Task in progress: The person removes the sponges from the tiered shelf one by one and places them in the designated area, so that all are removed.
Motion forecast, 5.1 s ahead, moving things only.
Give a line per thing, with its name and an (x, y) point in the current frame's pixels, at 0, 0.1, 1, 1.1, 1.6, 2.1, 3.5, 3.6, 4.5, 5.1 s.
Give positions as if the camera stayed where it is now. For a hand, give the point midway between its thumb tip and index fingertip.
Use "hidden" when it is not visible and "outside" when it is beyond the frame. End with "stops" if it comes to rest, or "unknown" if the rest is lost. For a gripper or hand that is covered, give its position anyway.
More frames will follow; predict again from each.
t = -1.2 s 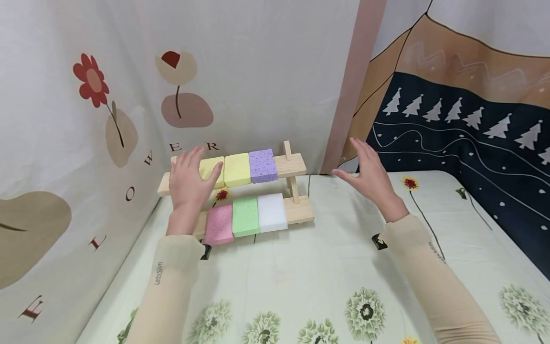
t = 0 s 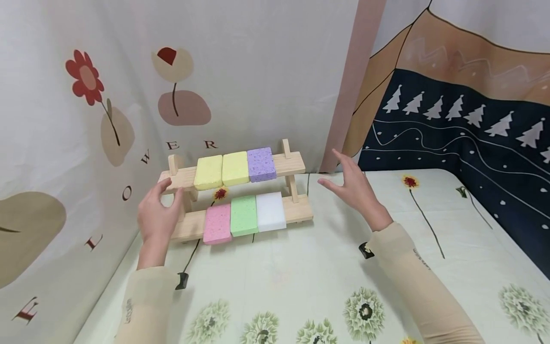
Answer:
left hand: (166, 183) (165, 187) (163, 215) (164, 217) stops
right hand: (318, 165) (317, 165) (302, 167) (300, 166) (289, 166) (278, 169) (261, 172) (261, 172) (264, 170) (270, 165)

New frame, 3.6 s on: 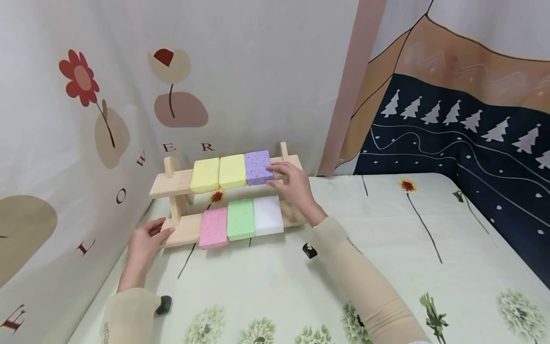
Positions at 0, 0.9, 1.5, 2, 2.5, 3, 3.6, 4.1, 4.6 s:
purple sponge: (259, 167) (259, 166) (266, 161) (274, 156) (286, 152) (297, 151) (310, 154) (316, 158) (321, 162)
right hand: (259, 175) (261, 173) (268, 168) (277, 163) (289, 159) (300, 159) (312, 162) (319, 166) (324, 170)

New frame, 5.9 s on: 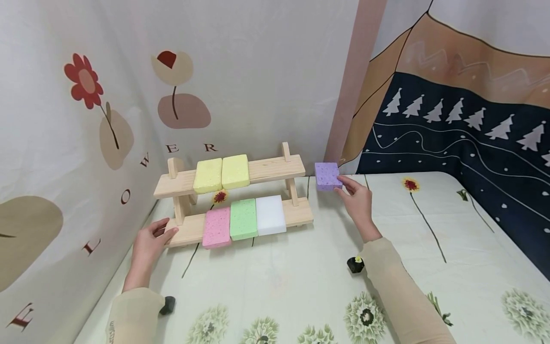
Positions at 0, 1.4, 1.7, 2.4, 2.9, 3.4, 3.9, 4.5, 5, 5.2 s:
purple sponge: (327, 176) (329, 191) (330, 193) stops
right hand: (330, 182) (332, 197) (333, 199) (336, 198) (338, 195) (338, 191) (335, 187) (326, 184) (318, 182) (316, 181)

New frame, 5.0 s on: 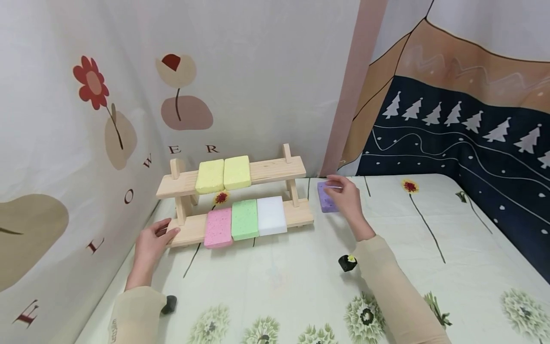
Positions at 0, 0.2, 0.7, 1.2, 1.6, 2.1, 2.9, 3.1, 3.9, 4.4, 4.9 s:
right hand: (319, 183) (316, 182) (308, 181) (299, 180) (291, 179) (281, 179) (265, 179) (259, 180) (242, 179) (238, 173) (237, 174)

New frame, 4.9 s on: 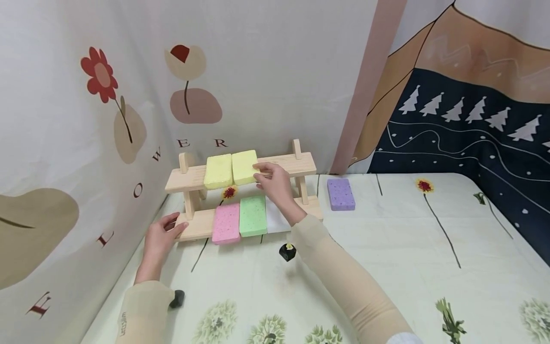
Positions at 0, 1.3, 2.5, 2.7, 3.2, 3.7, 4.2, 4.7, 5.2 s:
yellow sponge: (245, 167) (268, 163) (330, 156) (339, 161) (354, 173) (365, 185) (365, 191) stops
right hand: (246, 170) (272, 168) (336, 163) (346, 167) (363, 178) (373, 189) (370, 196) stops

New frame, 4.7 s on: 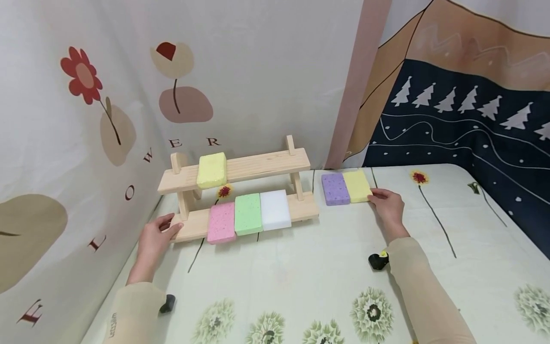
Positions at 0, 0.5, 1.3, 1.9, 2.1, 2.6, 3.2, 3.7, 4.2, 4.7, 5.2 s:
right hand: (365, 193) (364, 193) (365, 194) (366, 185) (362, 181) (345, 175) (312, 169) (281, 166) (254, 167) (233, 169) (221, 169)

